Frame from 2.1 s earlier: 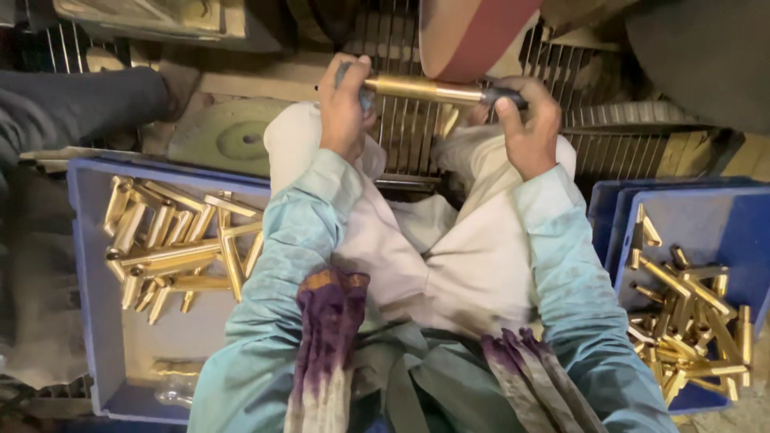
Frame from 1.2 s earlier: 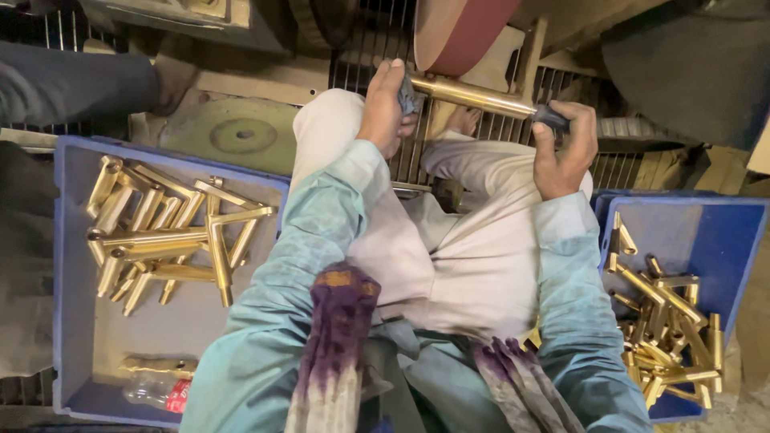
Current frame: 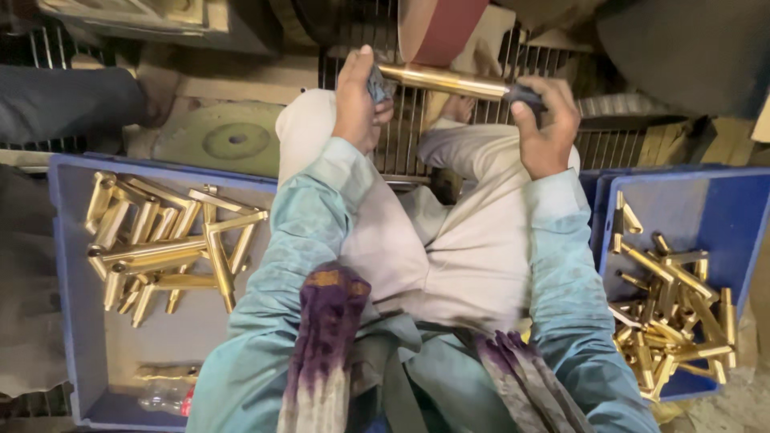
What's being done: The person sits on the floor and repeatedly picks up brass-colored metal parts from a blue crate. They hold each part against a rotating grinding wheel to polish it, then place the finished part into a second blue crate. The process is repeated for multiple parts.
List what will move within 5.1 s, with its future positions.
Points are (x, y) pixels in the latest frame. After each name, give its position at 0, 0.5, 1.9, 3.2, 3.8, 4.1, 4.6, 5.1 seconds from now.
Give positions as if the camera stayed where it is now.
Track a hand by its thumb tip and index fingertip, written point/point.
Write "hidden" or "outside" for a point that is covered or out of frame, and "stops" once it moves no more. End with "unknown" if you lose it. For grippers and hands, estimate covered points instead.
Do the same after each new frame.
L-shaped brass part: (445, 82) (441, 88) (437, 71) (204, 199) (182, 244) (233, 271) stops
black handle tool with metal tip: (523, 96) (505, 91) (522, 79) (498, 182) (476, 184) (494, 179) hidden hidden
small blue-grey pad: (378, 84) (380, 88) (365, 77) (144, 267) (204, 290) (221, 296) (441, 203) (430, 191)
left hand: (366, 49)/(371, 68) (369, 56)/(374, 73) (351, 40)/(367, 53) (103, 250)/(114, 248) (202, 288)/(211, 291) (229, 279)/(218, 280) (456, 213)/(446, 183) (449, 204)/(438, 185)
right hand: (517, 103)/(523, 84) (516, 80)/(513, 90) (517, 90)/(524, 71) (491, 191)/(488, 179) (473, 189)/(472, 183) (494, 191)/(492, 176) (490, 169)/(494, 144) (470, 141)/(474, 117)

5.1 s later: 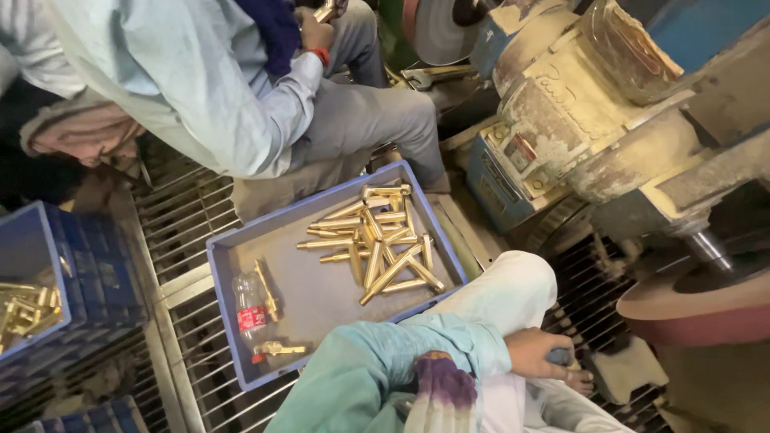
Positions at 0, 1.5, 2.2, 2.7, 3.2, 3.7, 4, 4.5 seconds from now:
L-shaped brass part: hidden outside (605, 369) (568, 304) (563, 305) (562, 304) (559, 307) (562, 298)
black handle tool with metal tip: hidden hidden (632, 412) (621, 393) (612, 376) (606, 378) (600, 375) (603, 367)
small blue-grey pad: (558, 356) hidden (539, 320) (534, 298) (532, 293) (533, 290) (534, 295) (535, 287)
left hand: (567, 378)/(566, 360) (545, 309)/(543, 301) (544, 339)/(568, 324) (558, 285)/(555, 283) (554, 276)/(550, 279) (555, 276)/(549, 279) (557, 282)/(552, 283) (560, 264)/(555, 277)
right hand: (606, 362)/(622, 351) outside (627, 385)/(625, 369) (547, 353)/(556, 346) (599, 375)/(616, 370) (607, 375)/(603, 368) (606, 373)/(594, 367) (589, 362)/(607, 363)

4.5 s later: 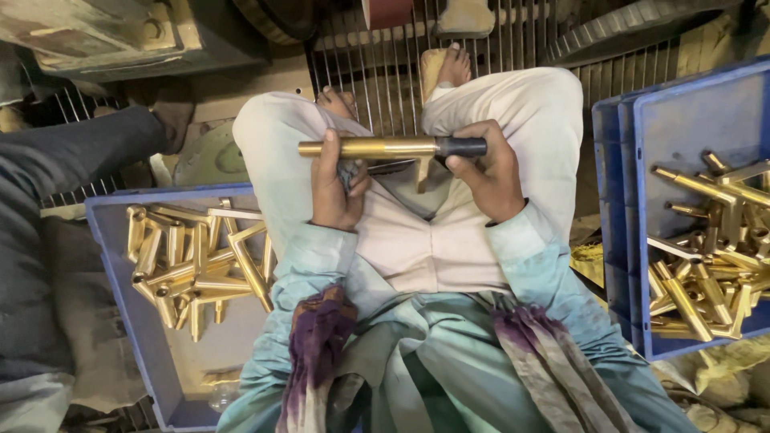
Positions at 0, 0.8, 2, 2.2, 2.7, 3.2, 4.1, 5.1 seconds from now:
L-shaped brass part: (373, 148) (365, 146) (369, 154) (380, 165) (406, 191) (388, 170) (352, 41) (345, 43)
black handle tool with metal tip: (461, 147) (449, 137) (461, 164) (477, 167) (508, 189) (489, 163) (431, 27) (418, 27)
small blue-grey pad: (348, 173) hidden (356, 186) (346, 186) (306, 183) (292, 177) (296, 74) (295, 72)
left hand: (331, 132)/(348, 140) (353, 139)/(351, 142) (359, 156)/(354, 138) (379, 190)/(363, 145) (332, 189)/(320, 159) (317, 163)/(316, 164) (284, 30)/(289, 41) (281, 33)/(284, 42)
right hand: (449, 160)/(460, 138) (431, 167)/(448, 129) (458, 165)/(447, 156) (477, 168)/(461, 155) (505, 191)/(487, 178) (478, 173)/(477, 156) (432, 36)/(434, 15) (423, 4)/(423, 25)

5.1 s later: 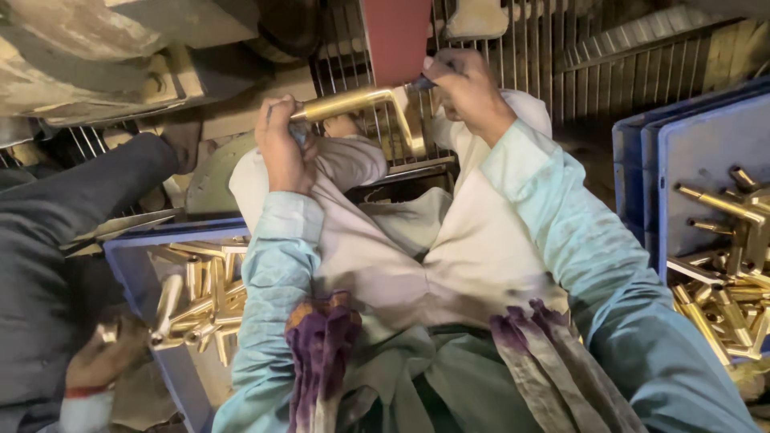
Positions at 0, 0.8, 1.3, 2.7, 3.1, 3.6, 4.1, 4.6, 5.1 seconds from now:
L-shaped brass part: (349, 103) (359, 98) (364, 97) (372, 92) (372, 96) (404, 86) stops
black handle tool with metal tip: (422, 83) (439, 84) (433, 86) (446, 86) (441, 81) (482, 86) (481, 75) (472, 73) (477, 78)
small blue-grey pad: (301, 133) (300, 133) (307, 129) (308, 121) (311, 123) (328, 113) (335, 106) (338, 108) (327, 114)
left hand: (286, 99)/(289, 106) (285, 96)/(287, 107) (293, 91)/(294, 102) (282, 87)/(302, 98) (287, 91)/(304, 102) (305, 86)/(319, 95) (311, 79)/(321, 89) (318, 81)/(325, 92) (304, 85)/(317, 94)
right hand: (426, 62)/(427, 79) (431, 84)/(434, 74) (437, 73)/(434, 77) (438, 94)/(445, 77) (447, 67)/(444, 81) (470, 96)/(475, 77) (467, 83)/(477, 69) (470, 54)/(476, 68) (468, 88)/(474, 68)

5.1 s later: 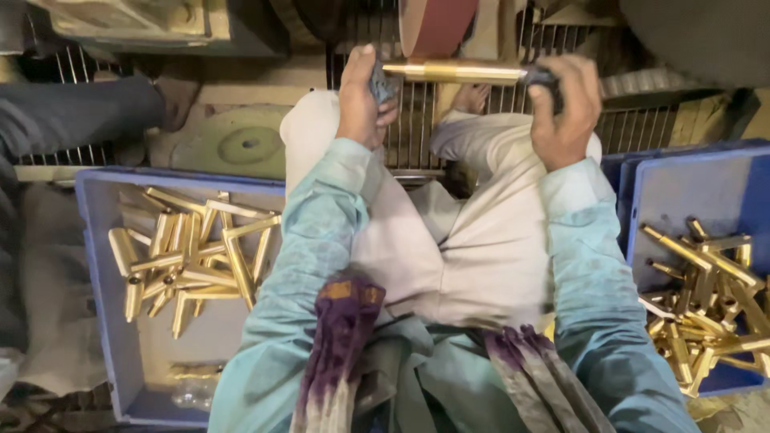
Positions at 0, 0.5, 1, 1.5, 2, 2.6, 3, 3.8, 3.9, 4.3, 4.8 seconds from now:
L-shaped brass part: (455, 72) (451, 79) (439, 64) (427, 69) (432, 68) (427, 68) (407, 149) (161, 270) (157, 266) (157, 266) hidden
black handle tool with metal tip: (540, 77) (532, 72) (524, 67) (505, 71) (521, 72) (501, 143) (489, 181) (464, 189) (464, 191) (470, 195) (491, 205)
small blue-grey pad: (381, 83) (380, 85) (367, 75) (362, 79) (364, 79) (360, 80) (321, 121) (142, 320) (161, 325) (178, 314) (343, 209)
left hand: (368, 49)/(376, 61) (368, 54)/(375, 68) (354, 43)/(362, 57) (350, 52)/(360, 63) (348, 46)/(358, 59) (344, 50)/(354, 62) (347, 110)/(337, 113) (148, 296)/(138, 305) (174, 305)/(163, 317) (192, 290)/(175, 295) (374, 205)/(362, 192)
right hand: (530, 84)/(540, 68) (521, 62)/(520, 72) (522, 75)/(522, 57) (513, 67)/(507, 71) (510, 80)/(523, 64) (506, 61)/(496, 71) (477, 189)/(477, 171) (464, 197)/(458, 188) (463, 196)/(457, 188) (459, 209)/(461, 191) (473, 197)/(477, 191)

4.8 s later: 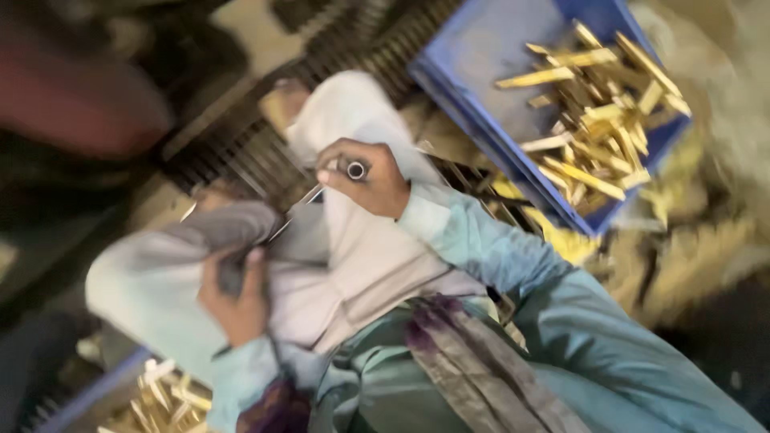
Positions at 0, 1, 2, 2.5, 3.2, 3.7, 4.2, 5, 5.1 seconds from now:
L-shaped brass part: (535, 78) (535, 78) (535, 78) (535, 78) (537, 90) (611, 16) (353, 157) (213, 221) (209, 217)
black handle tool with metal tip: (355, 170) (628, 63) (569, 18) (605, 84) (596, 71) (588, 59) (417, 153) (338, 145) (331, 159)
small blue-grey pad: (231, 274) (254, 216) (256, 213) (261, 216) (262, 210) (253, 205) (259, 215) (244, 222) (241, 222)
L-shaped brass part: hidden (636, 43) outside stops
L-shaped brass part: hidden hidden (542, 39) (515, 25) stops
left hand: (257, 249)/(239, 246) (277, 201)/(265, 200) (279, 199)/(268, 196) (284, 201)/(272, 199) (287, 196)/(276, 194) (278, 189)/(266, 185) (273, 203)/(276, 190) (211, 199)/(216, 191) (202, 199)/(211, 189)
right hand: (333, 175)/(333, 168) (610, 52)/(625, 50) (553, 25)/(548, 17) (589, 83)/(605, 79) (527, 116)/(538, 111) (564, 59)/(563, 64) (397, 181)/(379, 160) (333, 163)/(328, 139) (329, 175)/(319, 152)

